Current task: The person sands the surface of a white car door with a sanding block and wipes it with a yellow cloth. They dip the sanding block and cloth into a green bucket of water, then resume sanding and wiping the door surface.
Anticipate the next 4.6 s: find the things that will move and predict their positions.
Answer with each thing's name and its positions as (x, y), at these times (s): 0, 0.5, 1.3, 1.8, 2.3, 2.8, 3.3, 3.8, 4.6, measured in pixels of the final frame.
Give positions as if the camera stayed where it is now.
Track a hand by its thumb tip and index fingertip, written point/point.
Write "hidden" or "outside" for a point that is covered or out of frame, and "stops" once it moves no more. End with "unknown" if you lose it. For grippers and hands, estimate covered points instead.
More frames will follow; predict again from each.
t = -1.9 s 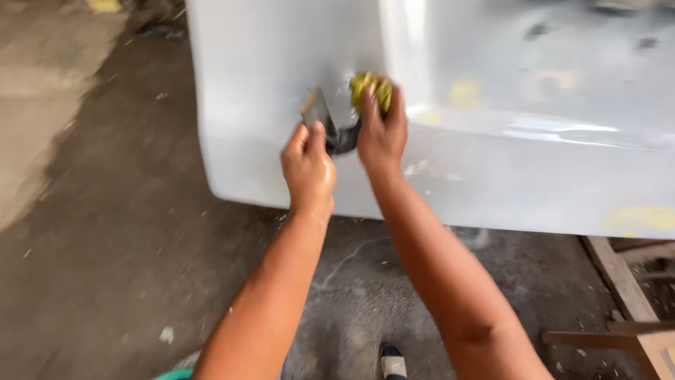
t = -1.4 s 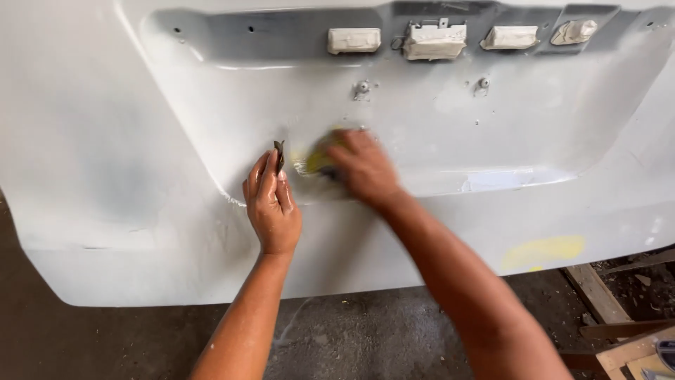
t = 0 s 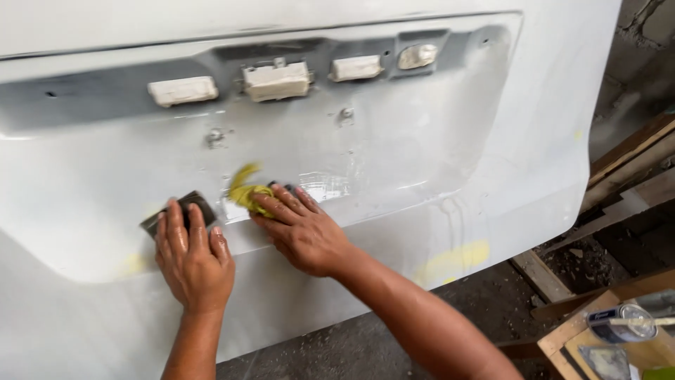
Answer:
dark sanding block: (179, 216) (408, 169) (383, 197) (385, 113) (446, 101) (423, 112) (405, 121) (422, 179) (489, 177)
yellow and gray cloth: (256, 196) (413, 102) (395, 127) (481, 78) (486, 84) (483, 90) (497, 82) (502, 76) (528, 22)
left hand: (216, 227)/(196, 204) (432, 198)/(401, 154) (435, 223)/(390, 191) (440, 134)/(396, 104) (498, 156)/(456, 99) (470, 143)/(429, 109) (462, 147)/(417, 113) (480, 202)/(429, 170) (530, 210)/(507, 174)
right hand: (279, 228)/(264, 203) (427, 127)/(416, 105) (396, 136)/(401, 114) (480, 89)/(487, 67) (494, 84)/(497, 69) (483, 97)/(487, 74) (493, 90)/(497, 69) (496, 87)/(504, 65) (528, 35)/outside

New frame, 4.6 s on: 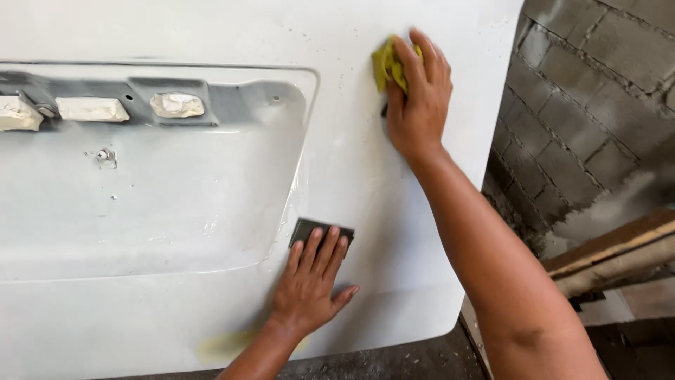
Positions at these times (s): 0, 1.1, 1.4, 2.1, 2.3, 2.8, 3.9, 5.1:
dark sanding block: (322, 236) (304, 245) (319, 129) (355, 193) (359, 147) (334, 212) (317, 244) (370, 182)
yellow and gray cloth: (393, 65) (371, 37) (355, 84) (453, 62) (454, 61) (453, 60) (439, 79) (444, 73)
left hand: (357, 289)/(343, 238) (340, 290)/(324, 245) (363, 182)/(342, 130) (393, 243)/(375, 193) (397, 193)/(379, 145) (373, 251)/(352, 212) (359, 270)/(334, 236) (407, 226)/(392, 185)
right hand: (400, 80)/(405, 38) (370, 56)/(375, 4) (367, 102)/(355, 67) (448, 74)/(460, 42) (449, 77)/(460, 43) (447, 77)/(458, 41) (438, 95)/(443, 61) (443, 86)/(453, 51)

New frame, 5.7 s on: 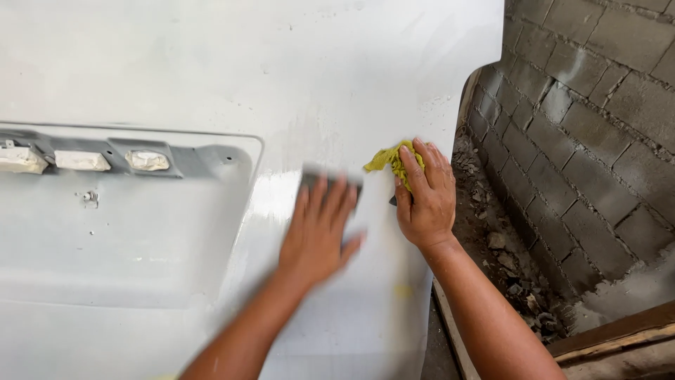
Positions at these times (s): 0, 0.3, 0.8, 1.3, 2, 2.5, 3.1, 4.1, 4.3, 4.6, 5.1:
dark sanding block: (331, 186) (342, 212) (319, 169) (307, 161) (351, 223) (341, 165) (319, 163) (359, 171) (403, 164) (386, 181) (410, 111)
yellow and gray cloth: (399, 163) (400, 165) (400, 168) (397, 166) (408, 163) (341, 200) (312, 186) (315, 204) (315, 172) (307, 134) (305, 135)
left hand: (362, 232)/(350, 185) (371, 272)/(358, 217) (362, 226)/(340, 171) (352, 223)/(331, 165) (358, 281)/(366, 231) (341, 213)/(346, 176) (324, 232)/(311, 184) (340, 234)/(328, 201) (321, 187)/(323, 148) (340, 155)/(324, 111) (332, 157)/(320, 116)
right hand: (401, 179)/(403, 149) (402, 181)/(405, 150) (402, 183)/(405, 152) (401, 182)/(404, 151) (408, 180)/(413, 149) (344, 208)/(344, 187) (314, 190)/(314, 168) (335, 211)/(332, 176) (379, 198)/(393, 162) (358, 237)/(376, 184) (398, 147)/(400, 117)

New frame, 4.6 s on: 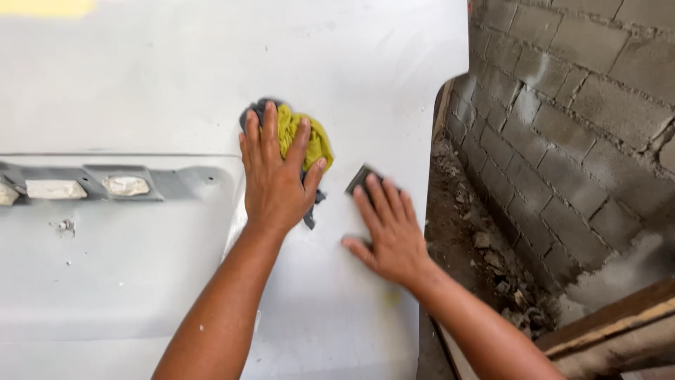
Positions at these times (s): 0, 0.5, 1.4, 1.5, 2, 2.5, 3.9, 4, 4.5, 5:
dark sanding block: (368, 184) (387, 115) (333, 214) (367, 110) (400, 121) (403, 147) (381, 272) (381, 279) (360, 141) (362, 104)
yellow and gray cloth: (289, 142) (287, 143) (289, 137) (289, 137) (284, 132) (308, 140) (442, 200) (378, 155) (270, 130) (253, 132)
left hand: (323, 161)/(305, 119) (314, 163)/(301, 124) (307, 152)/(296, 116) (308, 153)/(298, 118) (311, 155)/(297, 114) (328, 161)/(322, 122) (425, 213)/(445, 198) (361, 176)/(383, 156) (279, 151)/(275, 121) (262, 152)/(252, 120)
right hand: (344, 240)/(359, 188) (378, 151)/(378, 122) (341, 280)/(323, 228) (349, 181)/(353, 120) (382, 189)/(392, 128) (372, 204)/(393, 149) (365, 331)/(371, 287) (365, 336)/(373, 290) (331, 209)/(353, 151) (332, 175)/(355, 113)

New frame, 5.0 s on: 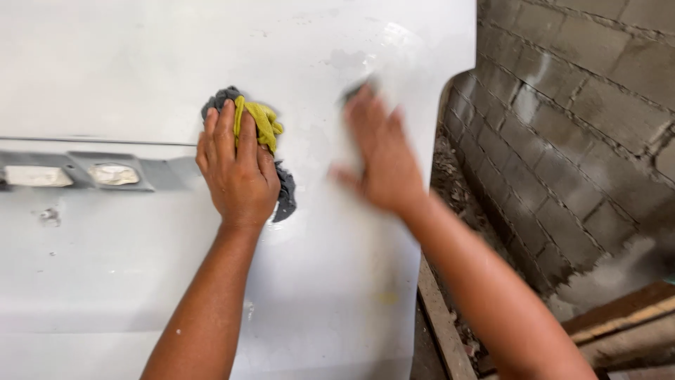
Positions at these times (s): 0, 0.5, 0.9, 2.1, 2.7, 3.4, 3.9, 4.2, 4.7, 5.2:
dark sanding block: (361, 96) (293, 88) (392, 9) outside outside (142, 21) (172, 22) (242, 3) (272, 4) (250, 44)
yellow and gray cloth: (249, 127) (244, 132) (247, 123) (185, 76) (188, 70) (111, 77) (125, 79) (124, 80) (106, 80) (107, 86)
left hand: (259, 147)/(248, 114) (257, 153)/(247, 121) (263, 150)/(251, 113) (205, 105)/(187, 64) (213, 103)/(196, 63) (135, 102)/(106, 66) (150, 107)/(128, 70) (152, 109)/(126, 71) (140, 109)/(107, 72) (137, 115)/(110, 80)
right hand: (332, 169)/(354, 105) (280, 153)/(290, 96) (346, 57)/(382, 8) (330, 4)/outside outside (152, 88)/(148, 25) (176, 73)/(172, 25) (217, 39)/outside (242, 50)/(268, 1) (240, 106)/(247, 55)

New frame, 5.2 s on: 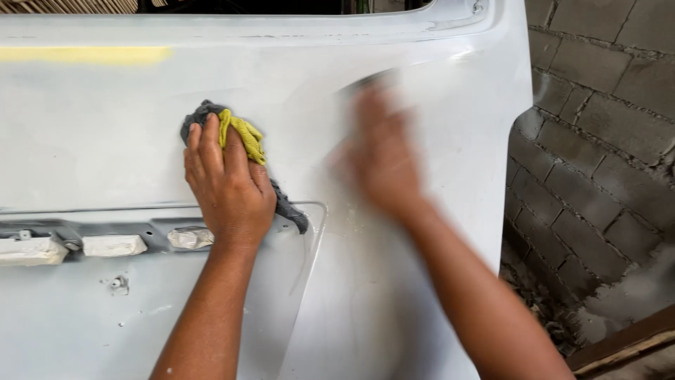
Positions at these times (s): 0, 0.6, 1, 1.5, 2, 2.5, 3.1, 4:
dark sanding block: (369, 87) (354, 150) (325, 187) (338, 152) (458, 117) (519, 109) (518, 78) (518, 34)
yellow and gray cloth: (229, 134) (239, 138) (247, 140) (253, 138) (321, 112) (483, 67) (541, 99) (355, 117)
left hand: (252, 161)/(232, 128) (259, 167)/(243, 130) (265, 167)/(250, 134) (271, 164)/(255, 133) (341, 147)/(327, 106) (487, 89)/(499, 55) (536, 100)/(535, 101) (375, 150)/(376, 115)
right hand: (351, 147)/(366, 98) (353, 215)/(364, 150) (312, 274)/(322, 197) (330, 229)/(344, 152) (416, 195)/(460, 125) (480, 149)/(518, 103) (472, 194)/(495, 152) (475, 90)/(522, 22)

